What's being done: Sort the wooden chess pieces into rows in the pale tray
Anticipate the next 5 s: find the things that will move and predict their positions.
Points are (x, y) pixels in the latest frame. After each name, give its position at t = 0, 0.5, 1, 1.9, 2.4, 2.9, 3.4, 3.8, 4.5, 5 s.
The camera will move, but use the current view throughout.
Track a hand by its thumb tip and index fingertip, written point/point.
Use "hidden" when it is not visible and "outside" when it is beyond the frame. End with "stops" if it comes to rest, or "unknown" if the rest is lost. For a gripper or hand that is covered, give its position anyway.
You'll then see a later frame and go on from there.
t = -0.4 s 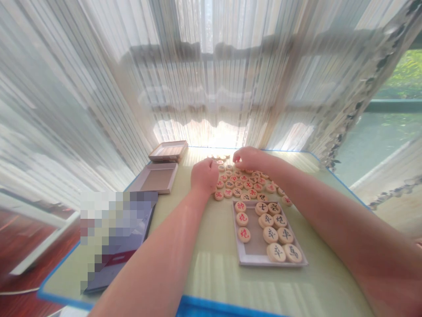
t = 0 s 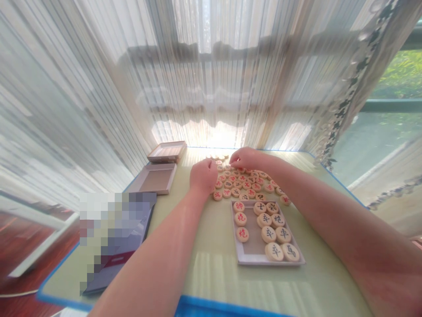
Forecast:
round wooden chess piece: hidden hidden hidden hidden hidden (234, 166) (228, 163) (224, 167) hidden hidden
left hand: (212, 163)/(215, 172) (212, 163)/(214, 172) (209, 161)/(213, 170) (211, 162)/(214, 172) (212, 163)/(214, 172) (212, 163)/(214, 172) (223, 166)/(223, 170) (227, 167)/(224, 166) (212, 168)/(207, 172) (213, 169)/(211, 168)
right hand: (233, 166)/(230, 165) (232, 158)/(225, 156) (226, 161)/(221, 162) (229, 161)/(226, 158) (238, 162)/(233, 158) (235, 170)/(234, 168) (231, 164)/(227, 162) (229, 164)/(227, 163) (236, 159)/(233, 157) (238, 164)/(234, 161)

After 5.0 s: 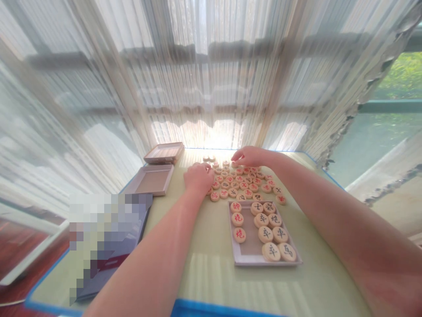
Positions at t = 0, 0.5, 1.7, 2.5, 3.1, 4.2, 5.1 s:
left hand: (211, 170)/(209, 169) (207, 170)/(211, 168) (214, 175)/(220, 169) (211, 172)/(217, 165) (214, 168)/(218, 165) (229, 180)/(226, 187) (229, 181)/(224, 188)
right hand: (235, 165)/(232, 162) (256, 165)/(247, 166) (280, 180)/(276, 182) (268, 174)/(263, 171) (253, 167)/(256, 167) (274, 193)/(269, 191) (273, 193)/(268, 187)

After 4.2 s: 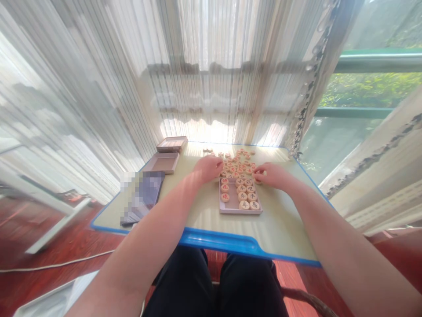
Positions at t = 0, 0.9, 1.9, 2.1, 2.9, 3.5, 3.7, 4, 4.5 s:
left hand: (222, 163)/(220, 169) (222, 164)/(219, 170) (220, 166)/(217, 171) (220, 165)/(219, 169) (218, 162)/(218, 167) (212, 156)/(212, 163) (212, 158)/(213, 164) (213, 159)/(213, 164) (215, 160)/(215, 164)
right hand: (256, 175)/(254, 174) (256, 174)/(253, 171) (233, 188)/(234, 185) (228, 194)/(229, 192) (227, 196)/(229, 196) stops

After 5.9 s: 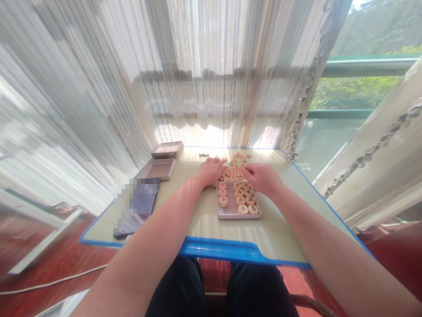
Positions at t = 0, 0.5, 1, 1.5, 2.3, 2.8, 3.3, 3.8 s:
round wooden chess piece with red character: hidden hidden hidden (233, 174) (229, 206) stops
left hand: (225, 167)/(226, 164) (215, 169)/(219, 164) (230, 171)/(229, 158) (232, 177)/(237, 164) (220, 173)/(215, 178) (218, 173)/(216, 177) (218, 172)/(215, 176) (214, 173)/(213, 174)
right hand: (244, 169)/(248, 178) (240, 173)/(242, 181) (237, 174)/(235, 170) (235, 179)/(232, 172) (232, 209)/(235, 211) (231, 210)/(232, 211) (235, 210)/(232, 214) (237, 209)/(229, 214)

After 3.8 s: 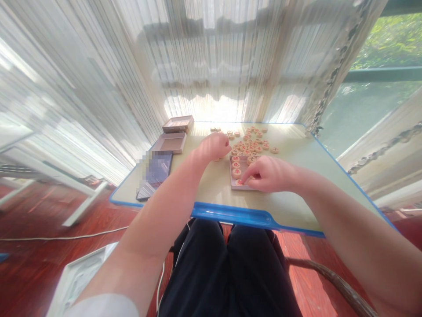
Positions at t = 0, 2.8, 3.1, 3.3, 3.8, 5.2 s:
bunch of round wooden chess pieces: (249, 146) (241, 144) (241, 146) (243, 147) (246, 147) (247, 145)
left hand: (226, 147)/(226, 150) (209, 152)/(212, 145) (211, 149)/(217, 142) (217, 152)/(223, 145) (221, 153)/(227, 144) (230, 146)/(229, 148)
right hand: (251, 181)/(242, 186) (251, 182)/(241, 150) (260, 149)/(254, 149) (267, 151)/(258, 152) (272, 156)/(264, 150) (264, 152)/(261, 145)

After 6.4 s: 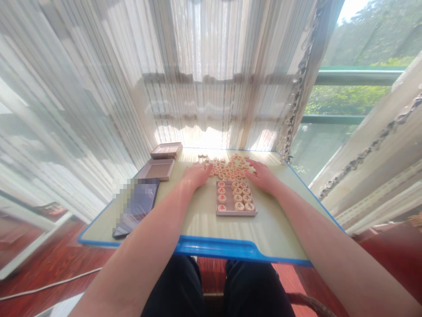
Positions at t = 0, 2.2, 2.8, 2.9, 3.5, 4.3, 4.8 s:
left hand: (213, 168)/(210, 166) (211, 158)/(209, 168) (216, 160)/(212, 166) (218, 161)/(214, 169) (228, 176)/(225, 180) (230, 178)/(227, 182) (234, 180)/(230, 184)
right hand: (247, 172)/(246, 161) (223, 207)/(223, 209) (222, 211)/(222, 210) (224, 199)/(221, 197) (247, 171)/(242, 169) (244, 171)/(242, 165) (238, 174)/(235, 174)

